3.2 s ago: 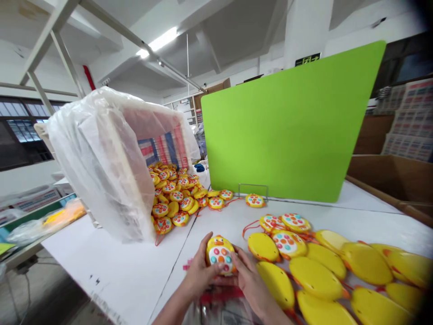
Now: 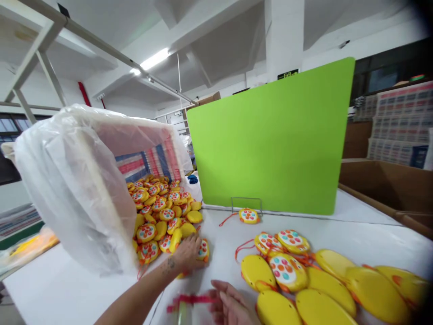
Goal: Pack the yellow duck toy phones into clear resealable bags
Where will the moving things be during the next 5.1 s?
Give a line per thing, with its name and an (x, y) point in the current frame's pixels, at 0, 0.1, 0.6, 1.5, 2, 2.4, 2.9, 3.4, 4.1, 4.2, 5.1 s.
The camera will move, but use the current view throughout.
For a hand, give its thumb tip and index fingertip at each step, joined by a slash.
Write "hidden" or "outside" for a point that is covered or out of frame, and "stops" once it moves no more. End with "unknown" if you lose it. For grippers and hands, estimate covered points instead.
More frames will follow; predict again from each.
yellow duck toy phone: (201, 251) (202, 253) (215, 292) (217, 302) (216, 304) (214, 302) (215, 303) (216, 305) (219, 310) (229, 293) (218, 246)
yellow duck toy phone: hidden hidden (174, 271) (174, 271) (174, 271) (174, 271) (174, 271) (174, 271) (174, 271) (174, 271) (211, 302)
left hand: (206, 265)/(203, 245) (204, 268)/(206, 248) (220, 309)/(221, 289) outside/(207, 275) (206, 302)/(205, 274) (200, 293)/(205, 275) outside/(206, 273) (206, 307)/(206, 274) (208, 299)/(213, 283) (203, 288)/(206, 273) (219, 324)/(201, 267)
right hand: (222, 289)/(215, 280) (224, 288)/(218, 276) (224, 289)/(214, 282) (217, 297)/(219, 279) (222, 296)/(219, 276) (211, 300)/(215, 278) (215, 302)/(215, 281) (217, 298)/(215, 282) (222, 289)/(221, 293) (237, 277)/(232, 276) unknown

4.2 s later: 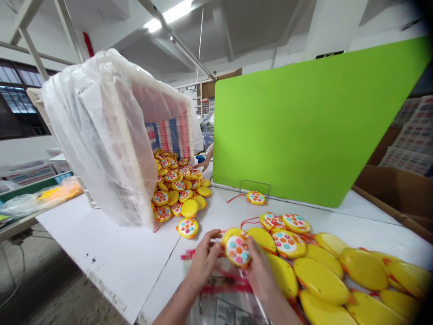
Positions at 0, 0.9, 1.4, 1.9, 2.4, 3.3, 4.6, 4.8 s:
yellow duck toy phone: (237, 248) (230, 213) stops
yellow duck toy phone: (187, 227) (223, 251) (223, 253) (224, 254) (217, 262) (219, 258) (240, 244) (240, 244)
yellow duck toy phone: (189, 208) (189, 208) (189, 208) (189, 208) (189, 208) (189, 208) (225, 245) (225, 249)
left hand: (218, 241)/(219, 231) (230, 265)/(214, 227) (226, 261)/(214, 230) (234, 278)/(217, 231) (210, 238)/(214, 248) (218, 246)/(218, 239) (219, 240)/(219, 233) (221, 247)/(219, 234)

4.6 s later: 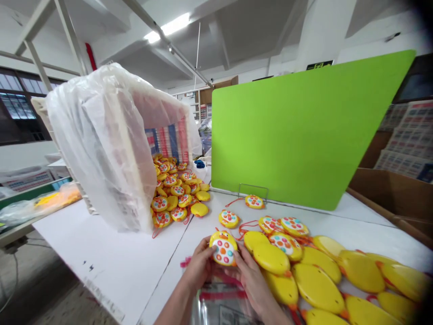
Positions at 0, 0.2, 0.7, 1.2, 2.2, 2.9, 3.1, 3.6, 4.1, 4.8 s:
yellow duck toy phone: (223, 248) (224, 253) (225, 257) (224, 257) (220, 256) (221, 253) (220, 258) (282, 249) stops
yellow duck toy phone: (199, 209) (199, 209) (199, 209) (199, 209) (199, 209) (199, 209) (199, 209) (199, 209) (203, 210) (220, 251)
left hand: (218, 245)/(218, 238) (220, 252)/(219, 239) (223, 254)/(222, 241) (227, 263)/(218, 235) (219, 251)/(217, 235) (229, 268)/(218, 240) (210, 242)/(215, 249) (211, 230)/(214, 228) (210, 219)/(205, 207) (221, 264)/(214, 232)
right hand: (234, 250)/(233, 240) (230, 251)/(230, 241) (228, 254)/(228, 242) (236, 252)/(229, 241) (225, 264)/(228, 238) (231, 260)/(227, 254) (227, 259)/(220, 262) (249, 250)/(237, 238) (227, 262)/(218, 251) (226, 254)/(225, 246)

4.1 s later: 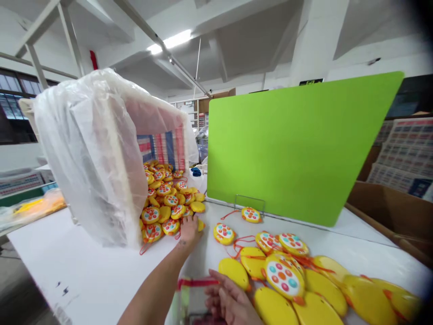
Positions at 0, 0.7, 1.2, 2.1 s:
yellow duck toy phone: (196, 225) (213, 277) (215, 280) (215, 281)
left hand: (204, 234)/(199, 220) (213, 293)/(207, 251) (213, 281)/(209, 253) (219, 297)/(211, 255)
right hand: (220, 290)/(211, 275) (220, 280)/(219, 269) (223, 278)/(219, 273) (229, 276)/(218, 285)

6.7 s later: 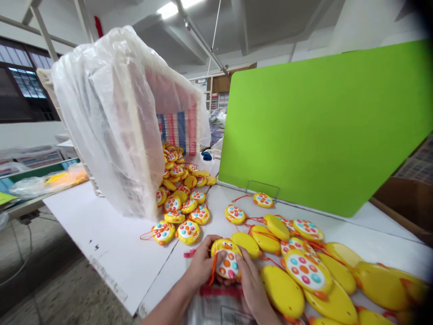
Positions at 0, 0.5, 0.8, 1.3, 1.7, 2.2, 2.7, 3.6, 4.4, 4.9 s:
yellow duck toy phone: (227, 260) (228, 258) (228, 254) (228, 256) (226, 255) (227, 259) (295, 238) (310, 237) stops
yellow duck toy phone: (188, 232) (188, 232) (188, 232) (188, 232) (188, 232) (188, 232) (188, 234) (225, 247) (227, 255) (244, 248)
left hand: (227, 252)/(222, 244) (226, 251)/(221, 240) (212, 236)/(219, 234) (236, 279)/(221, 231) (212, 237)/(219, 230) (225, 253)/(221, 246) (195, 240)/(192, 224) (219, 252)/(216, 232) (232, 275)/(221, 231) (220, 247)/(218, 229)
right hand: (238, 257)/(235, 249) (242, 254)/(236, 243) (234, 252)/(239, 237) (243, 254)/(237, 238) (222, 268)/(231, 238) (235, 261)/(232, 250) (298, 245)/(271, 234) (237, 255)/(236, 247) (240, 255)/(237, 245) (254, 245)/(252, 234)

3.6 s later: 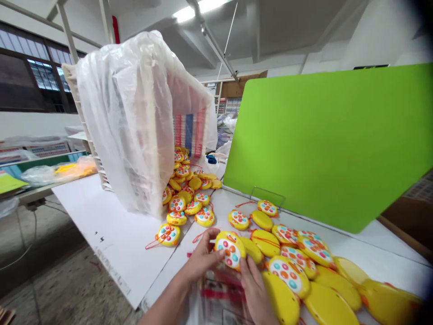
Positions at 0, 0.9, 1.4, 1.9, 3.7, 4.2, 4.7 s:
yellow duck toy phone: (230, 250) (231, 258) (248, 252) (255, 204) stops
yellow duck toy phone: (205, 217) (205, 217) (205, 217) (209, 213) (236, 258) (236, 259) (231, 240)
left hand: (225, 254)/(222, 234) (236, 277)/(226, 234) (226, 249)/(223, 231) (211, 223)/(213, 216) (235, 258)/(227, 233) (245, 283)/(228, 234) (230, 234)/(224, 221)
right hand: (241, 259)/(239, 251) (244, 259)/(240, 249) (260, 251)/(257, 240) (241, 257)/(232, 247) unknown

